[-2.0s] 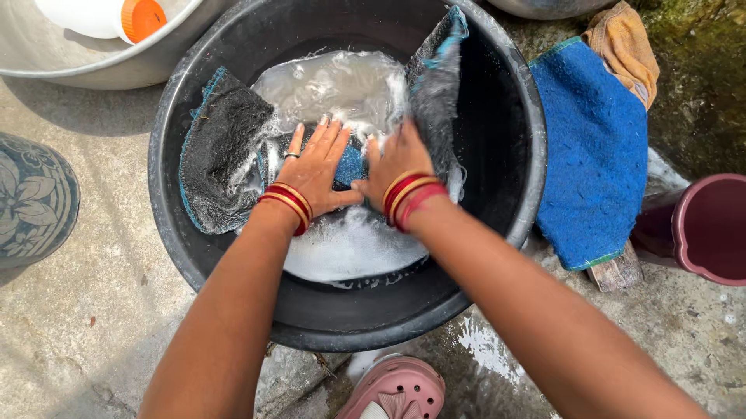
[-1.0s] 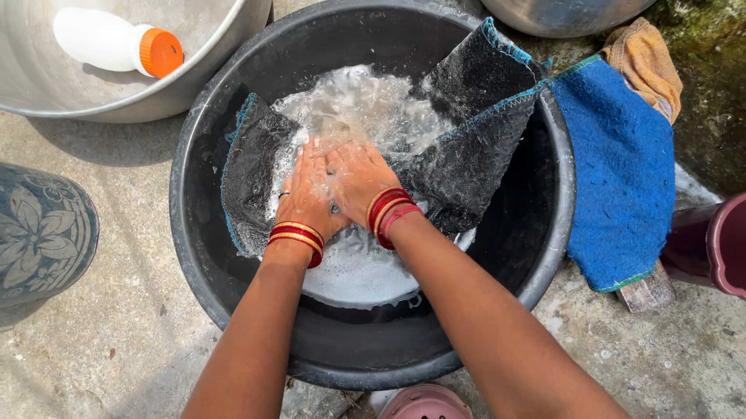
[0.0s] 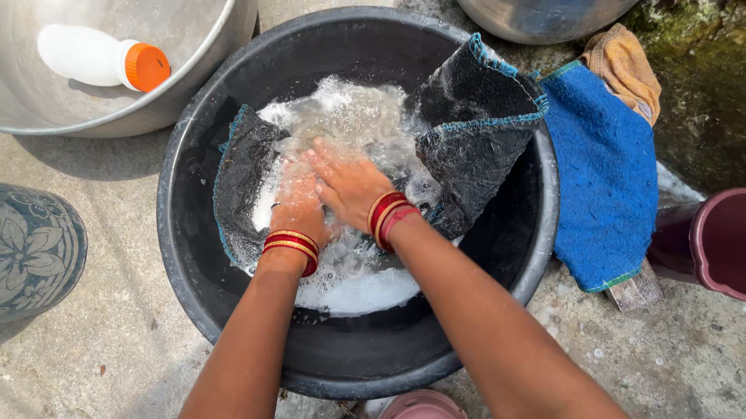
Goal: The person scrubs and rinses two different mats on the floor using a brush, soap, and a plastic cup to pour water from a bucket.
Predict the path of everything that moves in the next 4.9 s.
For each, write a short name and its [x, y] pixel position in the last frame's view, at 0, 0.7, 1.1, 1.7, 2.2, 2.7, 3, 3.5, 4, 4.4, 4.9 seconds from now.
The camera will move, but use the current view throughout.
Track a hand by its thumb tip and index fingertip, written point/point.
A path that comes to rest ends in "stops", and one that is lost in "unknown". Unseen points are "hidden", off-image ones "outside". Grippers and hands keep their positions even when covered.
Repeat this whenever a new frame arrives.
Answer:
dark mat with blue and beige flower pattern: [373, 186] [354, 189] [385, 213] [379, 197] [395, 203] [393, 202] [386, 210] [386, 212] [392, 195] [406, 163] [429, 137]
left hand: [341, 231]/[302, 151] [350, 227]/[318, 163] [301, 177]/[273, 155] [234, 140]/[212, 115] [286, 197]/[266, 173] [342, 191]/[321, 142] [346, 231]/[341, 188] [362, 242]/[347, 193] [324, 207]/[326, 186] [342, 93]/[332, 79] [317, 160]/[278, 138]
right hand: [331, 174]/[342, 156] [340, 166]/[355, 153] [344, 233]/[386, 187] [380, 268]/[376, 254] [341, 195]/[360, 137] [355, 193]/[356, 144] [374, 178]/[372, 150] [378, 184]/[369, 151] [379, 221]/[419, 168] [467, 189]/[464, 138] [531, 181]/[533, 138]

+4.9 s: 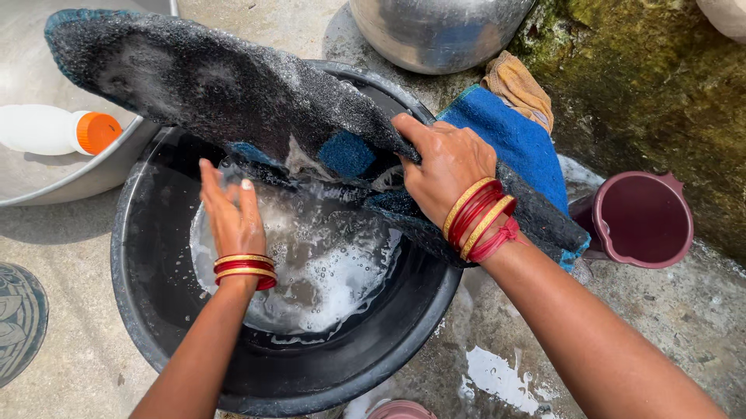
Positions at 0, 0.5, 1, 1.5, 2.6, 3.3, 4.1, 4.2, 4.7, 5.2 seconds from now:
dark mat with blue and beige flower pattern: [321, 134] [332, 152] [365, 151] [520, 223] outside outside outside outside stops
left hand: [248, 175]/[214, 164] [200, 156]/[228, 153] [214, 129]/[217, 121] [403, 128]/[376, 133] outside/[714, 390] [608, 402]/[626, 355] [576, 348]/[590, 326] [599, 343]/[606, 327] outside/[716, 410] outside
right hand: [402, 155]/[395, 124] [435, 200]/[407, 165] [471, 209]/[451, 170] [571, 212]/[575, 181] outside outside outside outside outside outside

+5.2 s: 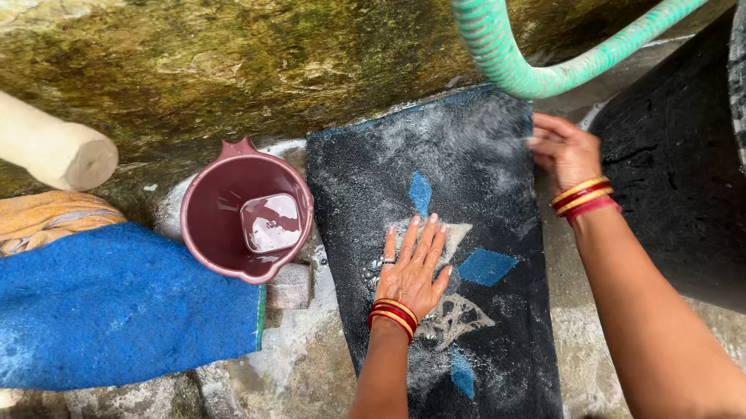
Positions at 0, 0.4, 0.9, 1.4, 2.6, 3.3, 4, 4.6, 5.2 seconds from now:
dark mat with blue and beige flower pattern: [441, 274] [435, 273] [432, 276] [433, 267] [436, 319] [433, 317] [435, 322] [439, 323] [445, 324]
wooden scrub brush: [288, 285] [288, 285] [417, 234] [478, 148] [497, 181] [475, 199] [480, 220] [502, 170] [496, 147]
left hand: [450, 267]/[443, 225] [441, 272]/[436, 230] [407, 266]/[412, 231] [449, 276]/[439, 232] [469, 305]/[453, 254] [462, 285]/[449, 245] [463, 285]/[451, 244] [426, 251]/[427, 223] [448, 250]/[412, 194]
right hand: [536, 138]/[534, 123] [313, 289]/[301, 252] [429, 281]/[442, 220] [479, 180]/[479, 144] [495, 211]/[491, 173] [477, 220]/[480, 182] [481, 241]/[472, 206] [502, 205]/[500, 165] [486, 183]/[493, 143]

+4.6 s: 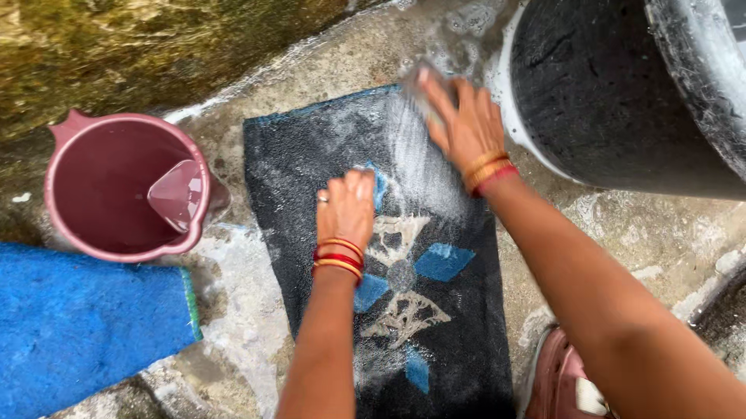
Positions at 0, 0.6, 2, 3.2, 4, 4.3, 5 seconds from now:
wooden scrub brush: [431, 95] [420, 70] [392, 136] [309, 105] [295, 184] [284, 167] [300, 199]
left hand: [367, 198]/[364, 170] [385, 192]/[334, 141] [361, 217]/[328, 170] [326, 233]/[275, 204] [316, 233]/[259, 204] [312, 232]/[256, 204] [311, 234]/[252, 207]
right hand: [432, 131]/[418, 86] [413, 112]/[407, 64] [402, 162]/[373, 126] [325, 149]/[289, 102] [318, 206]/[267, 183] [302, 189]/[253, 154] [320, 220]/[267, 196]

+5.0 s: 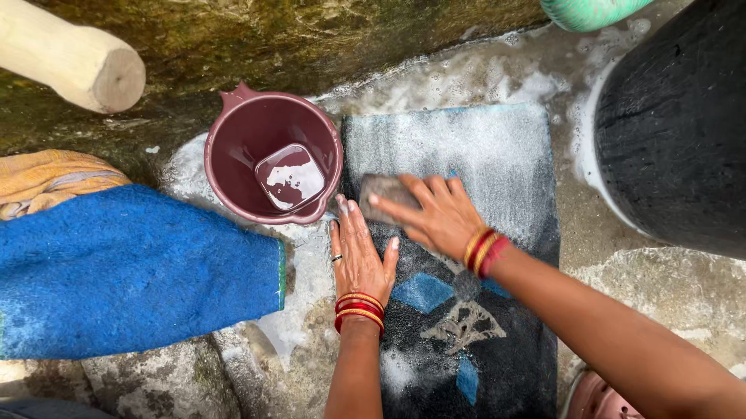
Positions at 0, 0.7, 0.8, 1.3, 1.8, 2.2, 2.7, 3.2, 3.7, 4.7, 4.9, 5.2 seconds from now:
wooden scrub brush: [393, 200] [371, 113] [366, 109] [371, 111] [375, 107] [379, 174] [386, 183] [392, 207] [397, 212] [410, 196] [411, 138] [415, 176]
left hand: [393, 235]/[347, 200] [389, 231]/[349, 198] [385, 232]/[348, 199] [383, 233]/[352, 199] [384, 234]/[356, 198] [386, 235]/[351, 203] [387, 235]/[352, 203] [387, 236]/[352, 202] [387, 236]/[353, 205] [386, 235]/[366, 197] stops
right hand: [404, 223]/[368, 192] [382, 153]/[353, 107] [379, 161]/[352, 112] [386, 156]/[357, 107] [390, 150]/[361, 102] [398, 203]/[364, 166] [401, 210]/[367, 174] [407, 233]/[369, 200] [409, 229]/[370, 195] [423, 219]/[389, 183] [426, 176]/[395, 135] [425, 205]/[394, 163]

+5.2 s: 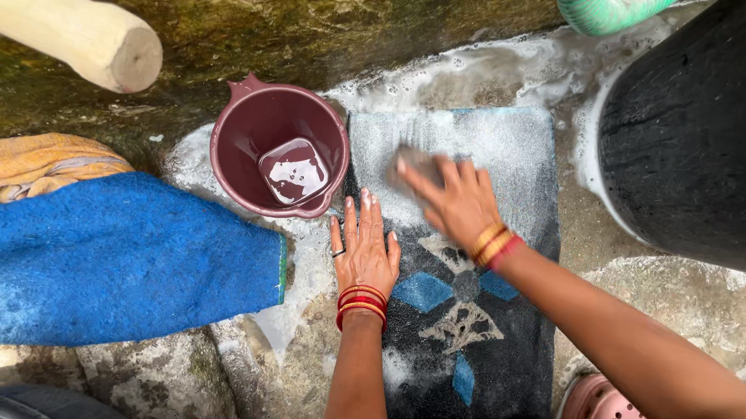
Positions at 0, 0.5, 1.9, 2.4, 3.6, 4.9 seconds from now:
wooden scrub brush: [420, 176] [418, 160] [502, 122] [515, 141] [506, 94] [501, 211]
left hand: [389, 234]/[372, 195] [383, 220]/[366, 186] [393, 207]/[378, 169] [396, 207]/[381, 169] [419, 199]/[400, 156] [419, 207]/[403, 164]
right hand: [428, 205]/[400, 162] [425, 193]/[405, 144] [499, 164]/[493, 116] [517, 179]/[507, 134] [493, 142]/[498, 87] [505, 233]/[493, 194]

